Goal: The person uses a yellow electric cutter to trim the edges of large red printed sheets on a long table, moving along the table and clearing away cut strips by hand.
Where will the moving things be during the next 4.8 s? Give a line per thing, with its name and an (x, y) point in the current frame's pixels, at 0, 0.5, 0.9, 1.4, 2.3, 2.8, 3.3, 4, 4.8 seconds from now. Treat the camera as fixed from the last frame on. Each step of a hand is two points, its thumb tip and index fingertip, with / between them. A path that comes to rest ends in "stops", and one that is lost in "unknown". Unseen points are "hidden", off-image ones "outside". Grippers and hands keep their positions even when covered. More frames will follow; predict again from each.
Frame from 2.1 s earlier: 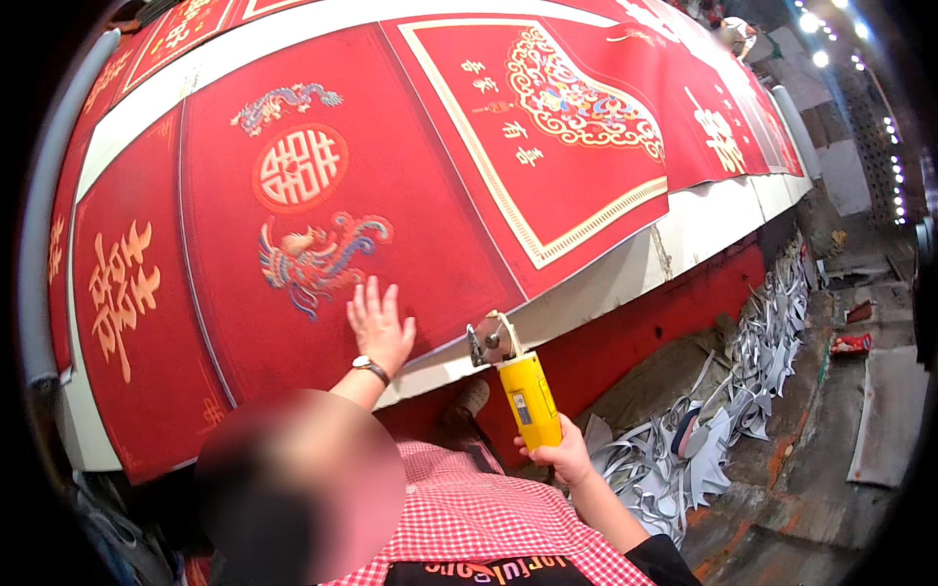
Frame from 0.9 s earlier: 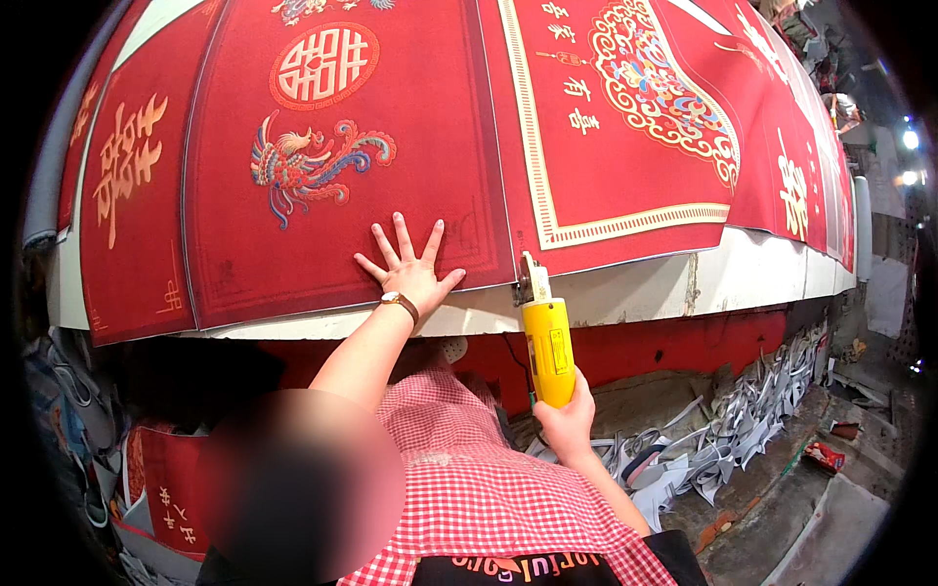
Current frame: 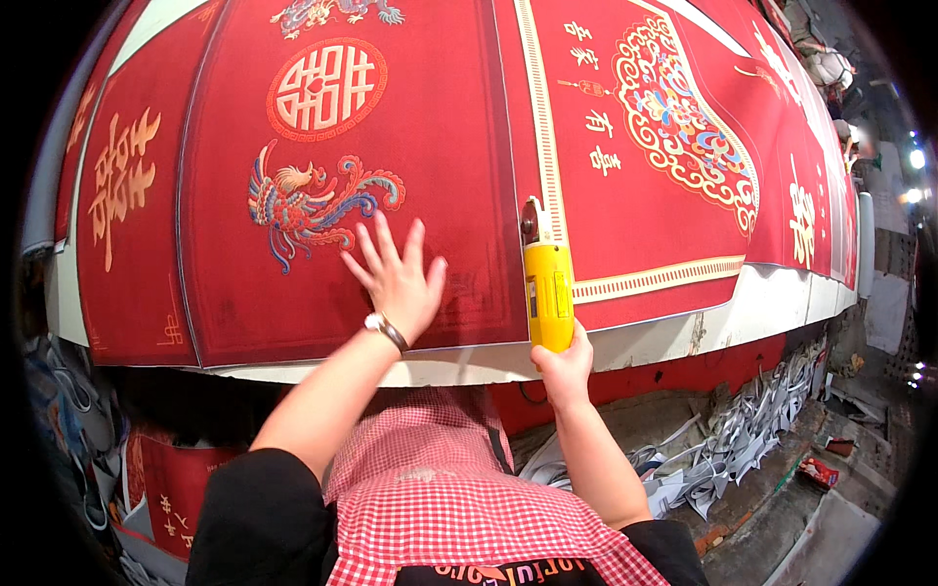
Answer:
yellow electric rotary cutter: (548, 287) (540, 218) (534, 152) (524, 74) outside outside (649, 201) (715, 418) (719, 478)
long red printed mat sheet: (725, 161) (725, 161) (725, 161) (725, 161) (725, 161) (725, 161) (725, 161) (761, 170) (754, 219)
left hand: (437, 261)/(417, 222) (367, 140)/(338, 120) (368, 145)/(339, 124) (365, 151)/(335, 126) (368, 161)/(335, 130) (367, 163)/(335, 131) (351, 151)/(327, 127) (656, 244)/(662, 243) (656, 348)/(644, 367)
right hand: (535, 345)/(551, 314) (529, 275)/(541, 249) (523, 203)/(533, 183) (512, 115)/(521, 104) (491, 0)/outside outside (674, 279)/(626, 236) (701, 462)/(698, 430) (689, 517)/(699, 486)

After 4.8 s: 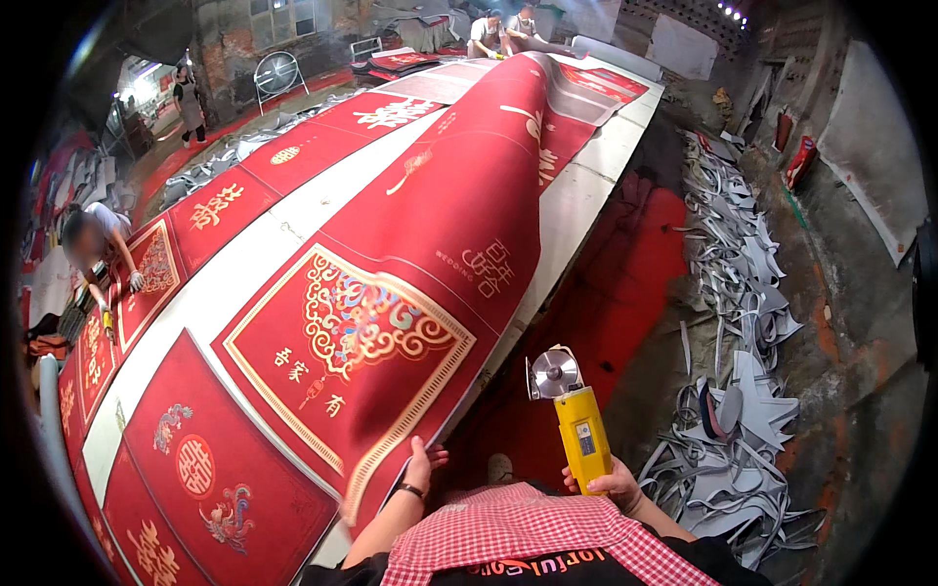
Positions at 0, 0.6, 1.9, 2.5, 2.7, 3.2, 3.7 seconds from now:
yellow electric rotary cutter: (579, 431) (580, 387) (698, 318) (696, 281) (679, 273) (627, 327) (605, 364)
long red printed mat sheet: (447, 242) (447, 243) (504, 146) (495, 239) stops
left hand: (415, 433)/(442, 443) (427, 440)/(447, 448) (566, 156)/(567, 155) (619, 258)/(618, 267) (605, 294)/(599, 297) (534, 401)/(508, 373) (521, 399)/(511, 378)
right hand: (590, 487)/(574, 456) (601, 433)/(576, 414) (700, 334)/(694, 337) (707, 299)/(696, 295) (698, 291)/(684, 286) (659, 335)/(643, 333) (635, 375)/(621, 363)

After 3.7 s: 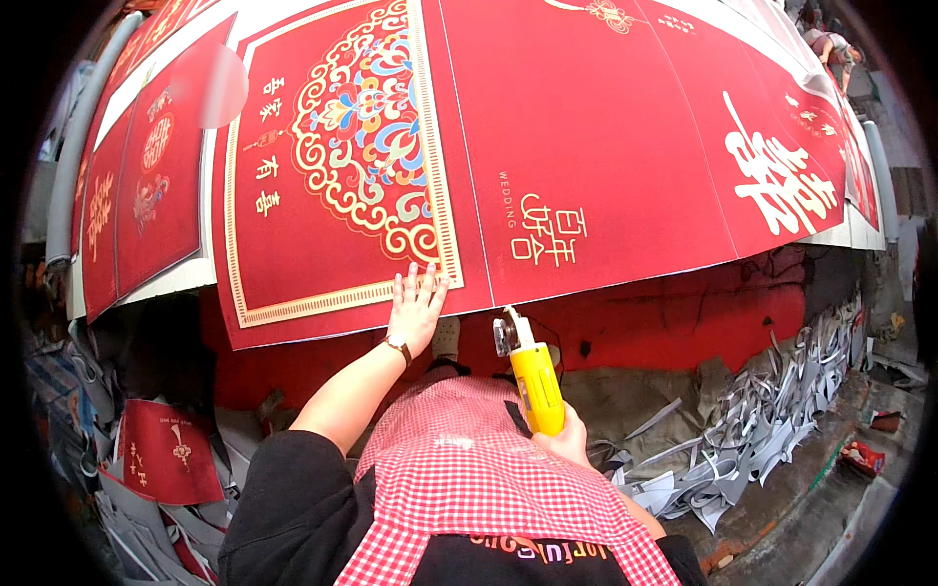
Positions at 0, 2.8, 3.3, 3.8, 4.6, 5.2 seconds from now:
yellow electric rotary cutter: (533, 381) (463, 48) (453, 1) (485, 18) (749, 314) (739, 316)
left hand: (430, 307)/(445, 278) (364, 155)/(331, 138) (368, 158)/(333, 142) (367, 162)/(332, 143) (678, 281)/(680, 244) (677, 264)/(692, 241)
right hand: (533, 431)/(548, 400) (455, 79)/(468, 70) (446, 26)/(456, 23) (490, 41)/(474, 43) (748, 353)/(740, 329) (743, 351)/(746, 328)

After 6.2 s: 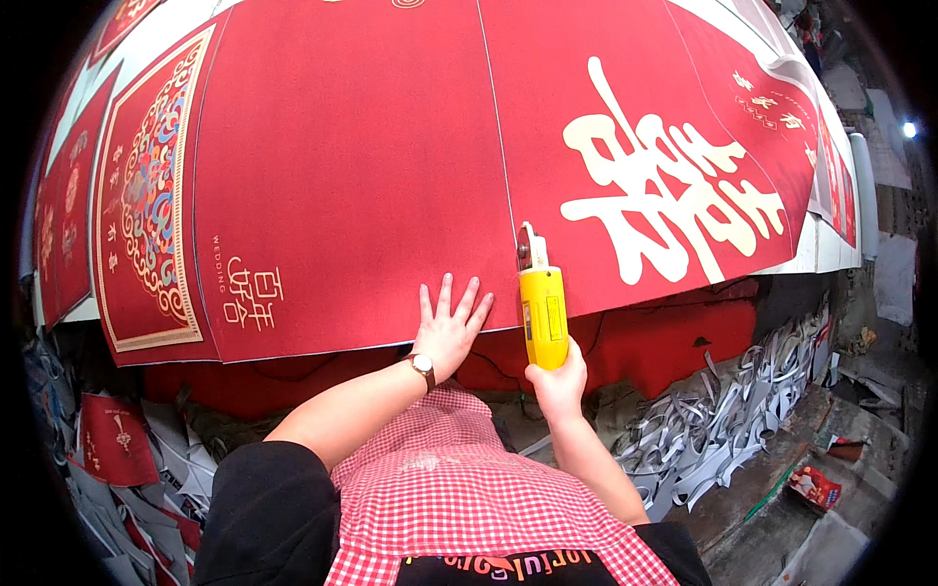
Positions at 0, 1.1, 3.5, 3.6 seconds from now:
yellow electric rotary cutter: (542, 309) (518, 127) (752, 378) (753, 392)
long red printed mat sheet: (616, 176) (616, 176) (726, 114) (738, 124)
left hand: (463, 330)/(490, 295) (396, 107)/(369, 83) (755, 255)/(760, 247) (779, 310)/(784, 303)
right hand: (530, 365)/(553, 333) (505, 170)/(524, 153) (738, 419)/(737, 388) (740, 428)/(739, 400)

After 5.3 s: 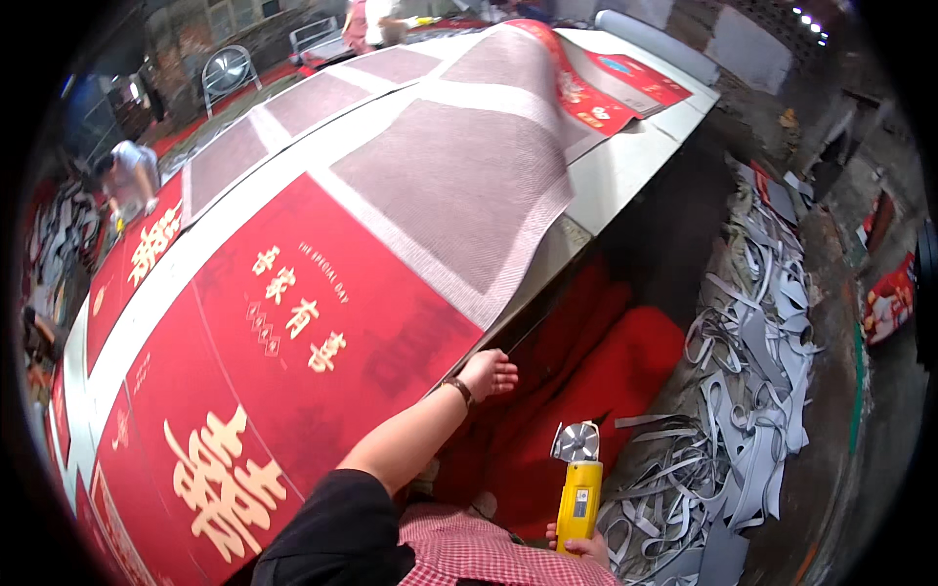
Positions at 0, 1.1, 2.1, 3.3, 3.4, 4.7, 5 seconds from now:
yellow electric rotary cutter: (579, 495) (378, 544) (319, 488) (234, 361) (233, 358) (249, 339) (403, 385)
long red printed mat sheet: (352, 264) (432, 270) stops
left hand: (499, 351)/(504, 360) (297, 516)/(291, 490) (302, 525)/(286, 495) (219, 427)/(201, 424) (220, 428)/(202, 425) (219, 437)/(201, 431) (226, 417)/(212, 416)
right hand: (567, 545)/(563, 518) (393, 580)/(398, 553) (329, 526)/(334, 502) (243, 395)/(249, 379) (239, 389)/(245, 373) (255, 358)/(256, 357) (412, 423)/(412, 401)

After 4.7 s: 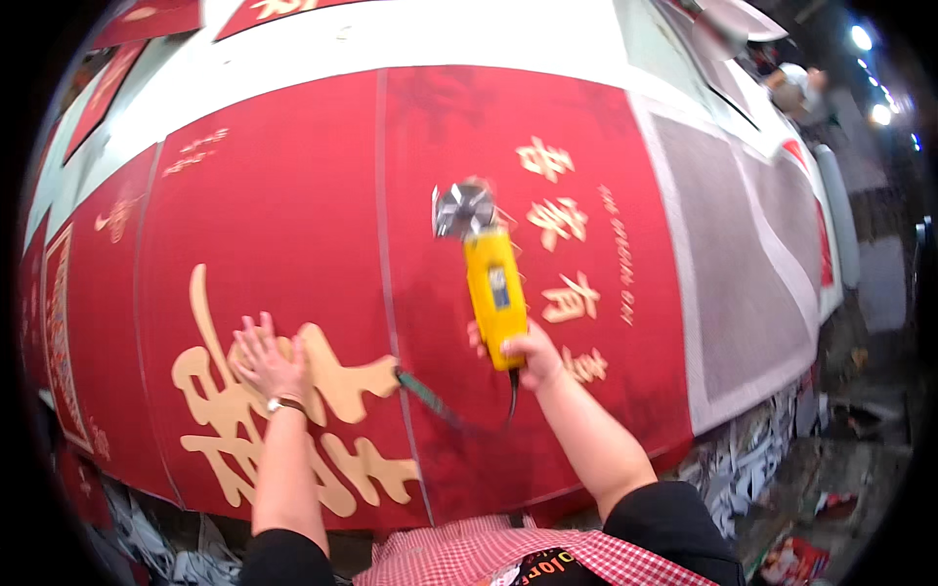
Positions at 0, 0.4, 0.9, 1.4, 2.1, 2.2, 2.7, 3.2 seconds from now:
yellow electric rotary cutter: (494, 287) (639, 470) (687, 485) (692, 467) (689, 383) (689, 379) (684, 301) (667, 206)
left hand: (294, 340)/(263, 314) (329, 327)/(301, 309) (623, 409)/(601, 376) unknown
right hand: (507, 345)/(478, 314) (635, 516)/(630, 482) (684, 518)/(687, 496) (690, 498)/(695, 476) (683, 422)/(688, 401) (683, 415)/(688, 394) (678, 338)/(681, 319) (662, 241)/(663, 229)

